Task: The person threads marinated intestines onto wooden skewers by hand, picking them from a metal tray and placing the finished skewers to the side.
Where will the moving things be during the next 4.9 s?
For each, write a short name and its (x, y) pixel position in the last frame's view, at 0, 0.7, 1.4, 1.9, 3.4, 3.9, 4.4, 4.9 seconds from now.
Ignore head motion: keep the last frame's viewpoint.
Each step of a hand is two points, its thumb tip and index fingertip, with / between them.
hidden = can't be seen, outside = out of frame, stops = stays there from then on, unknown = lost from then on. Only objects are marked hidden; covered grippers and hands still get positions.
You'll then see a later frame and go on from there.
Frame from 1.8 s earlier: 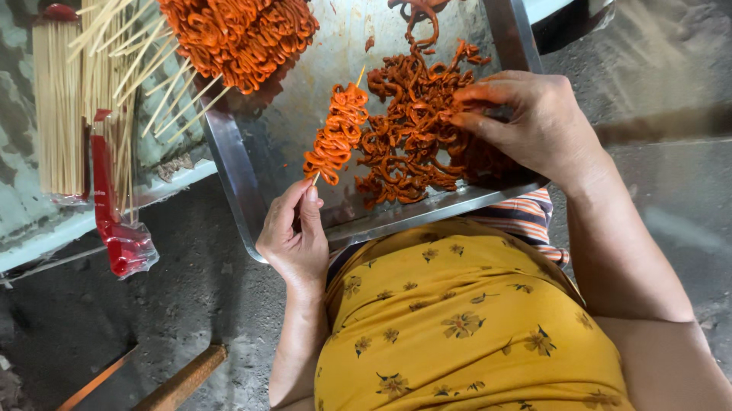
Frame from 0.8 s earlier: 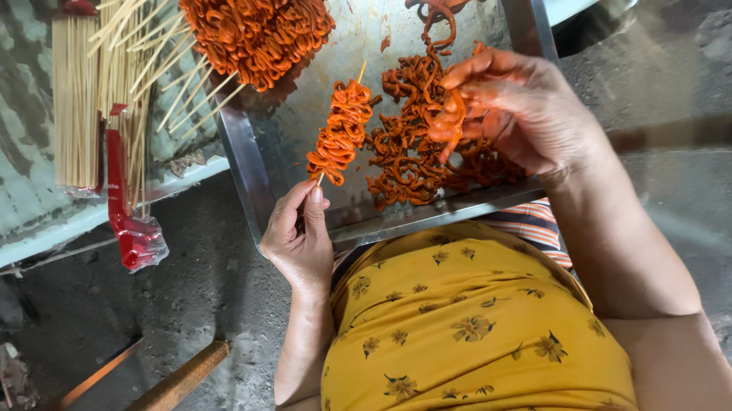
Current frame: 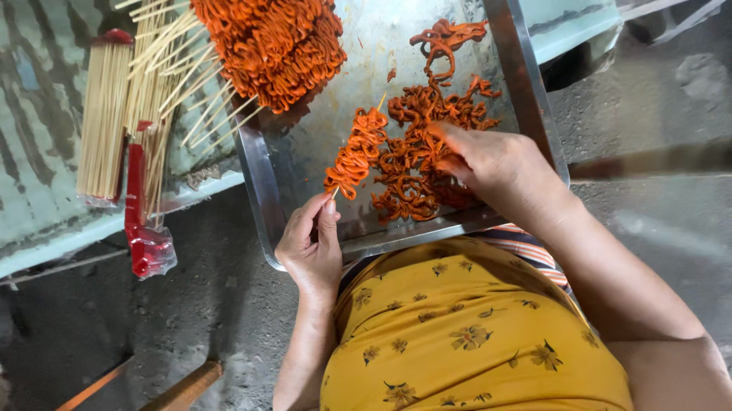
wooden skewer threaded with orange intestines: (357, 152) (365, 153) (400, 183) (400, 184) (395, 177) stops
orange intestine strand: (436, 142) (437, 126) (455, 136) (451, 138) (447, 125) (441, 130) (437, 126) (428, 121)
left hand: (330, 202)/(325, 194) (333, 206)/(325, 196) (358, 226)/(347, 217) stops
right hand: (445, 162)/(439, 130) (461, 130)/(444, 115) (473, 118)/(461, 104) (466, 122)/(457, 109) (466, 128)/(466, 98) (475, 110)/(450, 110) (466, 115)/(459, 112) (456, 132)/(457, 111)

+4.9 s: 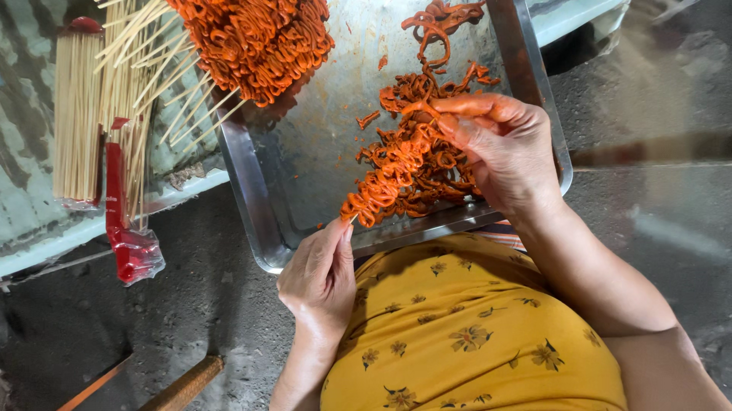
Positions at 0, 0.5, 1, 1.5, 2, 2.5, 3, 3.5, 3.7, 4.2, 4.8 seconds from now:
wooden skewer threaded with orange intestines: (389, 174) (389, 177) (402, 189) (396, 180) (393, 180) (389, 177) (386, 160) (379, 165) (374, 163) (386, 140) (388, 143)
orange intestine strand: (421, 114) (420, 131) (445, 152) (437, 136) (434, 138) (427, 132) hidden hidden hidden hidden hidden
left hand: (348, 225)/(339, 220) (347, 227)/(339, 219) (349, 240)/(339, 229) (346, 232)/(335, 223) (343, 233)/(333, 224) (341, 233)/(332, 225) (342, 217)/(333, 205) (341, 214)/(332, 204) (339, 212)/(331, 204) (346, 200)/(336, 192) (350, 202)/(342, 195)
right hand: (452, 126)/(452, 103) (457, 130)/(444, 103) (461, 134)/(443, 131) (467, 118)/(458, 103) (461, 133)/(459, 109) (451, 139)/(450, 118) (454, 122)/(441, 94) (415, 117)/(394, 110) (411, 121)/(391, 111) (383, 166)/(381, 133) (375, 173)/(370, 137)

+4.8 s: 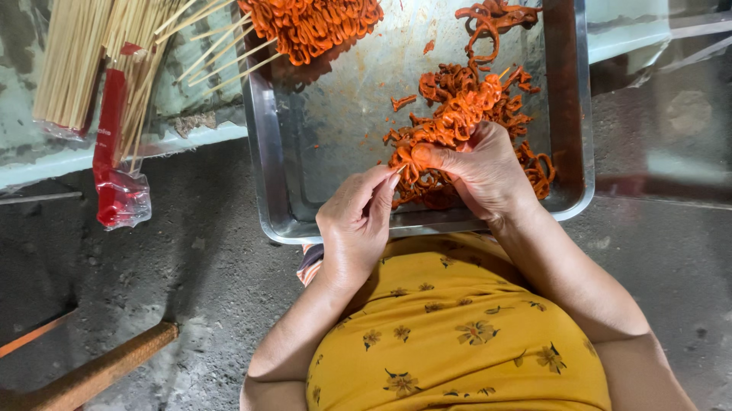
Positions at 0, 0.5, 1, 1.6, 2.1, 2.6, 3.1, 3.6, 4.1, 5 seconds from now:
wooden skewer threaded with orange intestines: (446, 126) (441, 125) (443, 127) (438, 130) (438, 129) (439, 129) (438, 132) (440, 131) (407, 114) (404, 122)
left hand: (394, 178)/(389, 169) (391, 177)/(385, 166) (393, 177)/(387, 168) (390, 179)/(385, 169) (389, 178)/(383, 168) (390, 180)/(384, 170) (390, 178)/(386, 167) (392, 177)/(386, 168) (368, 172)/(362, 160) (369, 176)/(361, 163)
right hand: (426, 154)/(424, 117) (456, 119)/(448, 109) (451, 130)/(449, 113) (468, 107)/(454, 102) (456, 119)/(460, 117) (477, 104)/(472, 88) (488, 95)/(468, 84) (473, 114)/(466, 92) (471, 147)/(469, 132) (479, 170)/(486, 135)

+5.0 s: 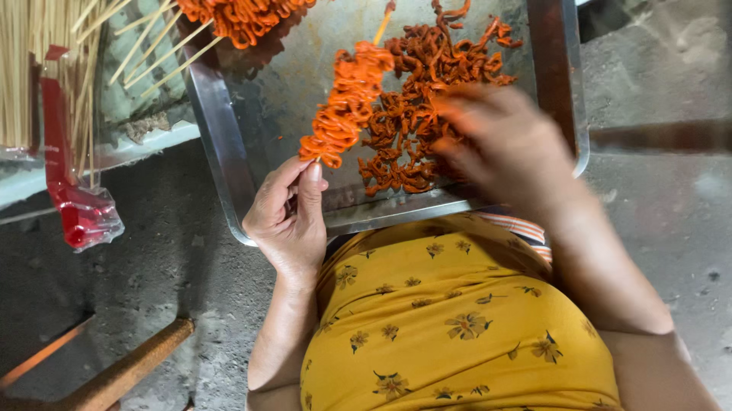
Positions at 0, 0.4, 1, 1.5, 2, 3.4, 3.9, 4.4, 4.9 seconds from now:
wooden skewer threaded with orange intestines: (347, 104) (339, 102) (335, 96) (339, 98) (341, 101) (337, 102) (340, 109) (386, 144) (401, 146)
orange intestine strand: hidden hidden hidden hidden hidden (458, 113) (474, 91) (469, 97) (469, 96)
loose pile of marinated intestines: (430, 107) (461, 106) (458, 108) (437, 108) (426, 100) (438, 118) stops
left hand: (317, 170)/(306, 156) (310, 169)/(301, 159) (311, 166)/(300, 155) (311, 167)/(300, 154) (313, 170)/(301, 157) (311, 170)/(300, 157) (313, 172)/(303, 159) (343, 194)/(336, 182) (352, 196)/(342, 182)
right hand: (440, 148)/(443, 107) (357, 199)/(330, 168) (548, 134)/(547, 95) (492, 113)/(478, 85) (436, 136)/(439, 126) (478, 105)/(473, 85) (503, 95)/(509, 71) (499, 81)/(488, 64) (500, 79)/(487, 61)

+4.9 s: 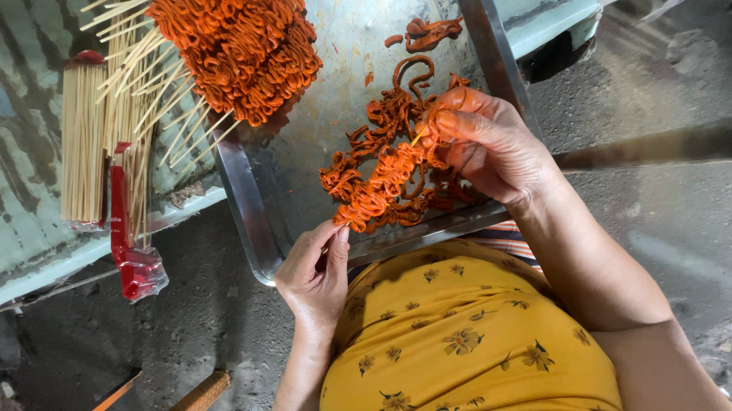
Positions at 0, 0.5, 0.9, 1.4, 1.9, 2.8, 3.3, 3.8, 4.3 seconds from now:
orange intestine strand: (431, 137) (430, 132) (428, 133) (427, 139) (428, 138) (424, 130) (420, 139) (399, 126) (393, 125)
right hand: (452, 121)/(442, 107) (452, 117)/(447, 101) (439, 129)/(438, 110) (450, 122)/(433, 114) (443, 129)/(433, 118) (444, 117)/(433, 105) (440, 134)/(428, 116) (421, 136)/(414, 114) (410, 150)/(404, 105)

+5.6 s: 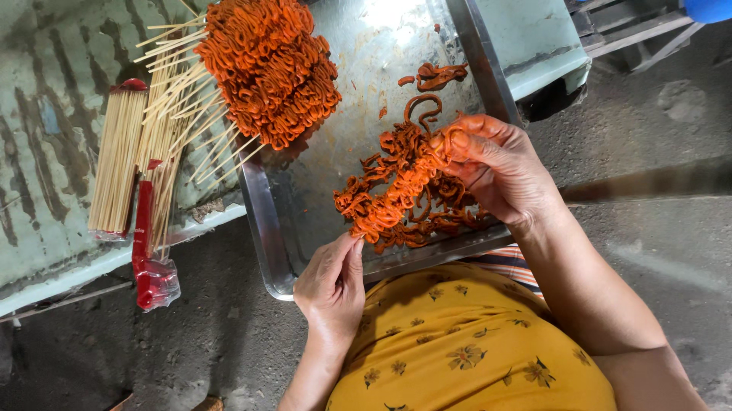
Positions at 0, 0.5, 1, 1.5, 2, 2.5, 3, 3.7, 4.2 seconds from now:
wooden skewer threaded with orange intestines: (398, 192) (400, 196) (400, 195) (401, 196) (398, 198) (399, 197) (401, 196) (392, 190) (318, 168)
left hand: (359, 242)/(350, 232) (358, 243)/(352, 230) (356, 244)/(349, 234) (358, 243)/(350, 235) (357, 245)/(349, 236) (359, 247)/(351, 237) (358, 241)/(352, 232) (357, 235)/(350, 225) (303, 229)/(295, 220)
right hand: (465, 139)/(462, 126) (461, 149)/(462, 130) (467, 140)/(455, 132) (462, 149)/(460, 132) (455, 153)/(454, 136) (456, 151)/(455, 133) (451, 159)/(447, 140) (429, 150)/(423, 150) (397, 194)/(392, 183)

